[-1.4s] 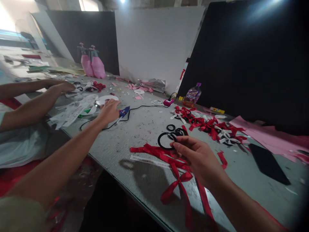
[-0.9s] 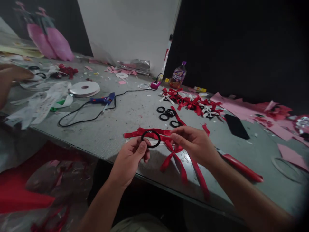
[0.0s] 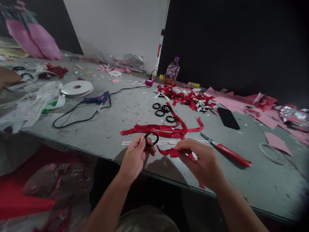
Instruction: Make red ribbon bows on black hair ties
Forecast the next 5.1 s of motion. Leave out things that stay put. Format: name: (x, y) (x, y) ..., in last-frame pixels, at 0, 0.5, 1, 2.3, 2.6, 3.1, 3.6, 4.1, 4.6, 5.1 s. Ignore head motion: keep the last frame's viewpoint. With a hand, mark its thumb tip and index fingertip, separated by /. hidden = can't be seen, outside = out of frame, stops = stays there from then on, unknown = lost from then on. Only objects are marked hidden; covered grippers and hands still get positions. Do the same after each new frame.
black hair tie: (151, 139) (162, 150) (168, 161) (165, 163) (161, 163) (159, 160) (162, 155) (161, 157) (162, 157) (165, 161)
red ribbon bow: (173, 153) (165, 163) (169, 178) (165, 172) (162, 171) (164, 166) (165, 158) (165, 158) (166, 156) (166, 153)
left hand: (146, 137)/(149, 143) (153, 149)/(161, 158) (159, 160)/(166, 172) (157, 165)/(162, 177) (156, 163)/(160, 176) (157, 157)/(158, 170) (160, 154)/(162, 162) (156, 152)/(156, 164) (160, 151)/(159, 159) (165, 156)/(164, 154)
right hand: (176, 152)/(174, 151) (175, 159)/(172, 161) (181, 169)/(176, 174) (172, 167)/(170, 159) (170, 169)/(166, 162) (167, 166)/(167, 162) (165, 158)/(166, 154) (167, 154)/(165, 151) (169, 156)/(169, 143) (171, 153)/(173, 147)

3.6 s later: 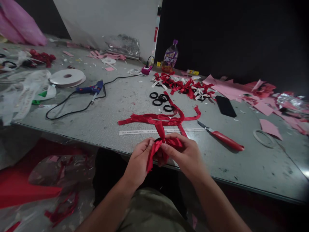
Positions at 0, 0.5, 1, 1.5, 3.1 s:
black hair tie: (158, 141) (158, 144) (158, 143) (162, 147) hidden
red ribbon bow: (162, 144) (162, 144) (163, 142) (163, 140) (166, 140)
left hand: (157, 140)/(159, 148) (153, 139)/(153, 150) (157, 137)/(156, 145) (161, 143)/(161, 141) (162, 144)/(168, 147)
right hand: (162, 144)/(163, 140) (164, 140)/(162, 137) (166, 142)/(166, 130) (167, 139)/(170, 134) (165, 142)/(170, 133)

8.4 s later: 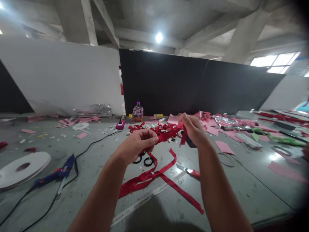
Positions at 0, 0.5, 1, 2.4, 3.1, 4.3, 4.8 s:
red ribbon strip: (168, 134) (150, 130) (155, 132) (149, 124) (144, 124) stops
left hand: (160, 138)/(155, 143) (148, 125)/(148, 128) (155, 136)/(154, 141) (148, 128)/(148, 120) (147, 123)/(147, 123) stops
right hand: (182, 116)/(184, 128) (146, 130)/(140, 124) (161, 123)/(150, 118) (147, 124)/(145, 125) (148, 123)/(150, 117) (147, 122)/(145, 125) (146, 122)/(144, 124)

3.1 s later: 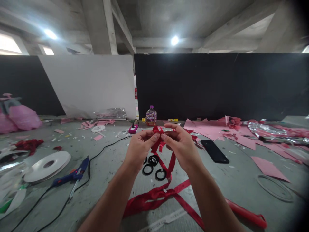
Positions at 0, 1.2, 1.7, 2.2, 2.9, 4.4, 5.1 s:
red ribbon strip: (158, 132) (157, 131) (156, 131) (157, 137) (168, 152) (166, 144) (165, 139)
left hand: (160, 134)/(160, 133) (162, 136)/(161, 130) (160, 134)/(160, 131) (155, 134)/(155, 133) (171, 158)/(171, 161) (170, 149)/(162, 134) (168, 144)/(165, 138)
right hand: (161, 134)/(164, 126) (160, 133)/(158, 135) (159, 133)/(156, 134) (164, 143)/(164, 141) (168, 148)/(161, 143) (165, 143)/(163, 143) (165, 138)/(169, 147)

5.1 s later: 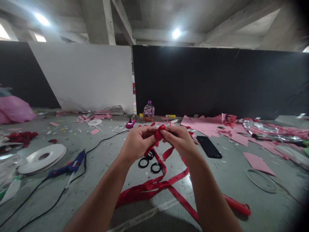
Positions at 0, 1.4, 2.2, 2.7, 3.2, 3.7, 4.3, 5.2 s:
red ribbon strip: (160, 133) (160, 131) (161, 130) (162, 131) (160, 128) (158, 130) (157, 127) (156, 128)
left hand: (163, 137)/(161, 131) (157, 135)/(160, 135) (157, 136)/(160, 130) (155, 133)/(157, 131) (159, 130)/(158, 128) (154, 124)/(154, 128) (155, 127)/(156, 126) (154, 124)/(152, 133)
right hand: (161, 131)/(165, 141) (158, 135)/(162, 138) (162, 128)/(161, 132) (161, 128)/(161, 132) (161, 126)/(159, 132) (161, 123)/(159, 124) (159, 124)/(158, 127) (162, 124)/(161, 126)

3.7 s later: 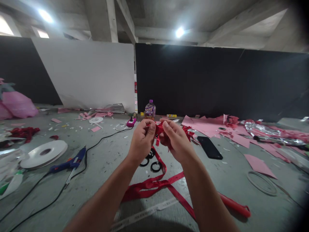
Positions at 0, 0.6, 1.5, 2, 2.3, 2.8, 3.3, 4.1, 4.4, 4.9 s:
red ribbon strip: (159, 128) (159, 126) (157, 127) (154, 124) (155, 124) (155, 125) (157, 127) (152, 126) (148, 122) (159, 125)
left hand: (155, 122)/(155, 127) (157, 125)/(157, 125) (156, 123)/(154, 131) (153, 122)/(154, 127) (155, 122)/(155, 128) (157, 123)/(156, 129) (156, 122)/(155, 128) (155, 124)/(156, 127) (150, 120)/(150, 127) (159, 127)/(160, 131)
right hand: (163, 121)/(161, 123) (161, 123)/(160, 126) (164, 123)/(162, 125) (154, 128)/(153, 127) (157, 126)/(155, 127) (158, 125)/(156, 126) (163, 123)/(160, 127) (157, 127)/(162, 122) (156, 128)/(162, 121) (159, 124)/(156, 128)

